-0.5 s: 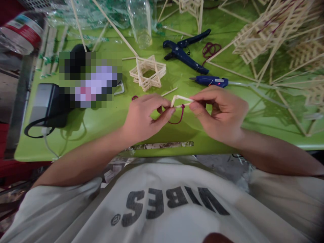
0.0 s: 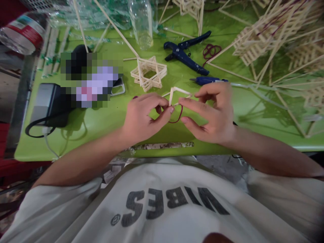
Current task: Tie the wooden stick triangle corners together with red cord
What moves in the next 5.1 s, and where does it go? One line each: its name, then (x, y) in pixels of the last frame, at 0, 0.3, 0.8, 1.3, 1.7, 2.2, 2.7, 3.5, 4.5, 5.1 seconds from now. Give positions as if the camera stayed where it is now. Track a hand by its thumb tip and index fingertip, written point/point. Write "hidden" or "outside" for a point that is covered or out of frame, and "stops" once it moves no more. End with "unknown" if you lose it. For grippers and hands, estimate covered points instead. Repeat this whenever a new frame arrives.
wooden stick triangle: (177, 96) (177, 96) (180, 99) (177, 95) (177, 94) (180, 97) (180, 97) (181, 98) (180, 97) (183, 103)
left hand: (172, 107)/(166, 113) (172, 107)/(166, 112) (172, 108)/(169, 112) (174, 106)/(167, 112) (177, 106)/(168, 113) (178, 109)/(168, 116) (177, 109)/(168, 115) (174, 109)/(169, 115) (175, 109)/(169, 114) (176, 114)/(173, 119)
right hand: (182, 118)/(179, 102) (181, 120)/(179, 99) (182, 119)/(177, 102) (194, 113)/(186, 102) (191, 109)/(193, 112) (194, 111)/(196, 118) (191, 109)/(190, 108) (183, 117)/(189, 115) (186, 111)/(187, 105) (183, 122)/(201, 103)

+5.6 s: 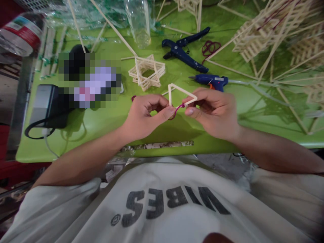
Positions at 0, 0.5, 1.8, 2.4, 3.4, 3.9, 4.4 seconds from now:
right hand: (181, 113)/(183, 105) (182, 112)/(184, 106) (180, 115)/(193, 104) (179, 117)/(188, 103) (185, 112)/(190, 104) (186, 106)/(187, 111) (186, 106)/(183, 113)

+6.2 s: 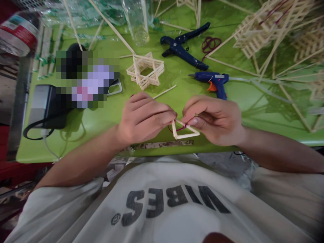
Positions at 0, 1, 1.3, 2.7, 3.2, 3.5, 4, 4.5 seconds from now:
wooden stick triangle: (183, 130) (185, 116) (183, 107) (178, 99) (179, 98) (180, 97) (181, 98) (181, 100)
red cord: (180, 128) (179, 124) (179, 119) (178, 113) stops
left hand: (175, 123)/(171, 118) (178, 127)/(175, 116) (173, 116)/(169, 116) (172, 109)/(163, 113) (175, 110)/(166, 116) (179, 111)/(169, 114) (180, 114)/(171, 118) (180, 113)/(170, 119)
right hand: (185, 125)/(182, 124) (185, 121)/(180, 116) (183, 120)/(180, 107) (188, 108)/(186, 100) (185, 113)/(193, 117) (185, 112)/(192, 114) (179, 117)/(188, 110) (179, 116)/(185, 108)

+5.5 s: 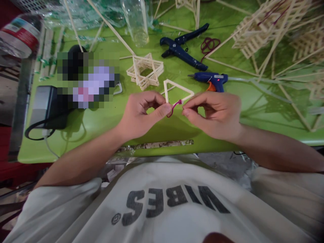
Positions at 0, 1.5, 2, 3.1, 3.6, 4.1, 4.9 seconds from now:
wooden stick triangle: (176, 92) (179, 101) (178, 99) (182, 109) (182, 104) (181, 103) (176, 123)
red cord: (173, 108) (175, 112) (175, 112) (177, 114) (177, 114) (177, 114) (175, 118)
left hand: (178, 108)/(168, 113) (171, 107)/(166, 113) (172, 108)/(165, 111) (171, 112)/(169, 111) (171, 109)/(168, 110) (170, 107)/(167, 109) (176, 115)/(174, 111)
right hand: (182, 112)/(182, 113) (183, 109)/(184, 111) (182, 113)/(179, 115) (179, 122)/(186, 119) (180, 119)/(189, 111) (204, 106)/(219, 102) (196, 111)/(185, 117)

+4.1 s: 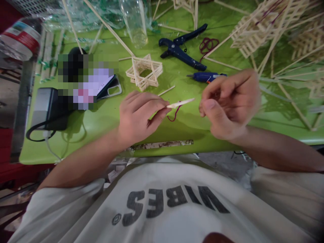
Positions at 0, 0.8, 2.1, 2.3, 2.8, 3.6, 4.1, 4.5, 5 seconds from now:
wooden stick triangle: (180, 103) (174, 123) (171, 121) (170, 122) (169, 125) (170, 128) (170, 125) stops
red cord: (176, 114) (173, 118) (170, 118) (170, 119) (171, 122) (172, 123) (172, 120) stops
left hand: (169, 108)/(166, 110) (174, 115)/(173, 112) (172, 111)/(171, 112) (173, 113)/(169, 106) (175, 117)/(171, 109) (175, 123)/(173, 110) (168, 111)/(161, 118) (166, 112)/(166, 118) (167, 112)/(171, 114)
right hand: (202, 106)/(217, 102) (194, 111)/(184, 117) (192, 115)/(179, 122) (189, 117)/(178, 121) (182, 124)/(178, 125) (182, 131)/(179, 131) (182, 126)/(178, 126) (183, 125)/(178, 125) (181, 123)/(178, 122)

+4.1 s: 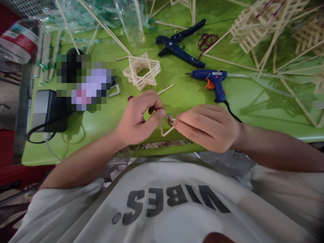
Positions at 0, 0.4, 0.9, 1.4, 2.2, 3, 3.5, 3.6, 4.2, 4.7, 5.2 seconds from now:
red cord: (169, 120) (169, 120) (169, 118) (169, 119) (169, 120) (169, 119) (174, 115) (175, 116) (169, 119) stops
left hand: (165, 111)/(158, 118) (164, 112)/(164, 118) (165, 112)/(168, 114) (171, 115)/(171, 113) (173, 117)/(172, 113) (169, 113)/(175, 111) (167, 121)/(177, 114) (168, 122)/(177, 114) (166, 107)/(160, 110) (166, 106)/(163, 108) (172, 112)/(169, 114)
right hand: (180, 126)/(176, 126) (181, 124)/(176, 125) (179, 122)/(175, 122) (183, 122)/(176, 121) (184, 123)/(177, 122) (185, 123)/(178, 122) (189, 115)/(179, 118) (190, 114)/(180, 119) (191, 110)/(178, 118) (189, 112)/(178, 118) (188, 113)/(177, 119)

